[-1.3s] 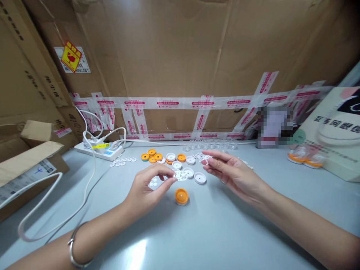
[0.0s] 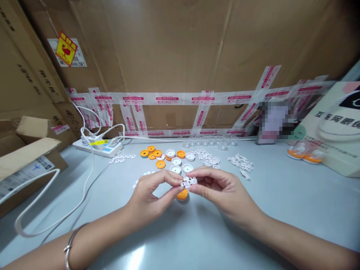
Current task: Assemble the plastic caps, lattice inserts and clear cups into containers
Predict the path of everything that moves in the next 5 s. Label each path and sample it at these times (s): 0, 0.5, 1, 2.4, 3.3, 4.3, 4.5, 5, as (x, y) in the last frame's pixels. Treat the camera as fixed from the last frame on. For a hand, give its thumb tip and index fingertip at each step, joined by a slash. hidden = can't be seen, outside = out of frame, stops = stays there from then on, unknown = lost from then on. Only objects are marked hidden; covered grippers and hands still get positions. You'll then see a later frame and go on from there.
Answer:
left hand: (180, 188)/(180, 191) (179, 189)/(181, 191) (178, 190)/(181, 190) (178, 186)/(178, 188) (186, 197)/(185, 185) (183, 194)/(186, 189) (182, 194)/(186, 186) (181, 195)/(185, 185)
right hand: (189, 189)/(187, 178) (188, 188)/(187, 175) (188, 189)/(191, 177) (191, 180)/(187, 171) (183, 184)/(179, 181) (182, 189)/(179, 188) (195, 169)/(190, 161) (220, 145)/(222, 141)

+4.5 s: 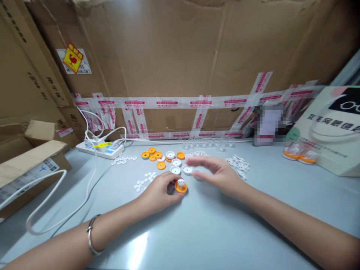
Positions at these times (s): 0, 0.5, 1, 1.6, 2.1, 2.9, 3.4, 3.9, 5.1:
orange cap with white base: (181, 187) (181, 188) (180, 189) (180, 189) (181, 176) (183, 174) (187, 177) (186, 181) (182, 175)
white lattice insert: (181, 183) (181, 183) (181, 183) (181, 181) (183, 168) (182, 165) (183, 164) (184, 168) (180, 162)
clear plastic cup: hidden (218, 145) (197, 150) (182, 180) (184, 165) (183, 163) (183, 163) (184, 167) (180, 160)
left hand: (182, 192)/(185, 186) (180, 194)/(184, 184) (180, 195)/(184, 182) (183, 196)/(180, 185) (187, 182)/(185, 172) (187, 177)/(191, 169) (181, 174)/(189, 173) (182, 178)/(190, 178) (178, 172)/(186, 169)
right hand: (194, 168)/(189, 161) (218, 146)/(219, 143) (202, 154)/(202, 147) (183, 186)/(178, 179) (185, 170)/(181, 161) (185, 168)/(185, 161) (190, 160)/(183, 156) (187, 165)/(188, 163) (185, 163)/(177, 154)

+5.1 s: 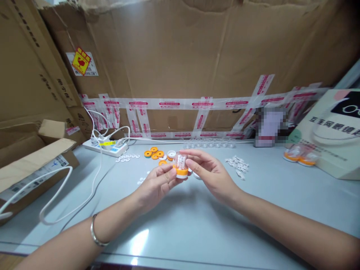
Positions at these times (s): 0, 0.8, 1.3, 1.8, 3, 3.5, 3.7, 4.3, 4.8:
orange cap with white base: (182, 173) (211, 141) (295, 156) (294, 157) (299, 161) stops
white lattice insert: (181, 161) (218, 137) (307, 158) (308, 158) hidden hidden hidden hidden hidden
clear plastic cup: (181, 160) (219, 137) (309, 158) (309, 158) (310, 155) hidden hidden hidden hidden
white gear with stem: hidden hidden hidden (130, 150) (188, 190) stops
orange plastic cap: (163, 164) (163, 164) (163, 164) (163, 164) (163, 164) (163, 164) (162, 164) (188, 186) (187, 192)
left hand: (179, 170)/(186, 168) (182, 178)/(180, 166) (182, 178)/(187, 173) (130, 150)/(131, 150) (189, 191)/(190, 192) (164, 165)/(160, 162) (166, 166)/(162, 165) (189, 194)/(193, 180) (189, 199)/(191, 190)
right hand: (185, 162)/(178, 154) (213, 144)/(216, 133) (298, 162)/(308, 158) (295, 160)/(303, 155) (296, 154)/(306, 150) unknown

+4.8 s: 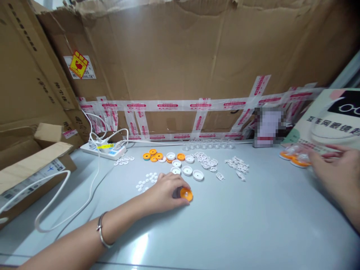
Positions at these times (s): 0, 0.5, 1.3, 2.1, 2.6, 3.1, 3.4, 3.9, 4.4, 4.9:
orange plastic cap: (186, 195) (185, 193) (185, 193) (185, 193) (185, 191) (183, 190) (183, 188) stops
small white gear ring: hidden hidden (125, 176) (172, 176) (175, 180) (179, 185) (181, 188) (183, 185) hidden hidden
left hand: (189, 202)/(191, 193) (142, 157)/(143, 159) (120, 180)/(123, 180) (168, 175)/(169, 179) (182, 187)/(181, 189) (181, 188)/(183, 190) stops
right hand: (295, 150)/(324, 145) (255, 144)/(260, 135) (194, 177)/(190, 177) (190, 189)/(187, 182) (186, 194)/(184, 188) (186, 194)/(184, 188) (185, 193)/(184, 186) (185, 191)/(182, 187) stops

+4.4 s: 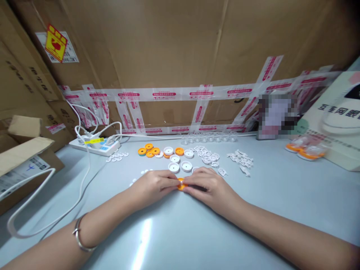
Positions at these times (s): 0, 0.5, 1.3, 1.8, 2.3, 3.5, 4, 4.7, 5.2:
orange plastic cap: (181, 184) (182, 185) (181, 190) (182, 190) (182, 189) (184, 191) (183, 191) (183, 192) (181, 194)
small white gear: hidden hidden hidden hidden hidden (153, 168) (179, 190) (180, 193) (179, 194)
left hand: (177, 186)/(183, 187) (177, 187)/(183, 188) (178, 191)/(182, 191) (177, 192)/(182, 193) (136, 178)/(138, 176) (149, 169)/(151, 169) (175, 192)/(178, 194) (168, 185)/(175, 183) (151, 182)/(150, 178)
right hand: (184, 189)/(179, 185) (185, 189)/(180, 187) (184, 192)/(182, 188) (184, 193)/(181, 190) (183, 193)/(178, 182) (187, 196)/(177, 183) (185, 196)/(175, 184) (185, 196)/(176, 185) (185, 191)/(177, 177)

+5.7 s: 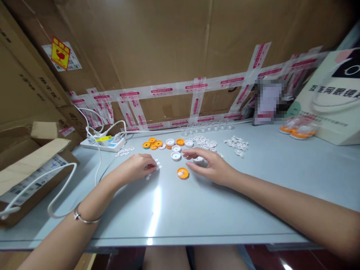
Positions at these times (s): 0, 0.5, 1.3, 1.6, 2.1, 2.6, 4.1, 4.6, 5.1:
small white gear: (156, 167) (181, 166) (184, 170) (184, 172) (184, 173) (184, 173) hidden hidden hidden
white plastic cap: (176, 156) (176, 156) (176, 156) (176, 156) (176, 156) (176, 156) (173, 163) (174, 167) (175, 168)
left hand: (154, 167)/(157, 170) (177, 166)/(180, 167) (180, 178)/(183, 176) (179, 177)/(182, 177) (179, 177)/(181, 177) (179, 177)/(182, 177) (170, 166)/(175, 158) (175, 172)/(181, 162) (177, 173)/(181, 166)
right hand: (189, 164)/(182, 155) (186, 168)/(179, 166) (190, 170)/(187, 173) (189, 173)/(186, 175) (191, 174)/(185, 176) (191, 174)/(185, 177) (187, 181)/(182, 172) (186, 180)/(184, 172) (184, 182)/(186, 173)

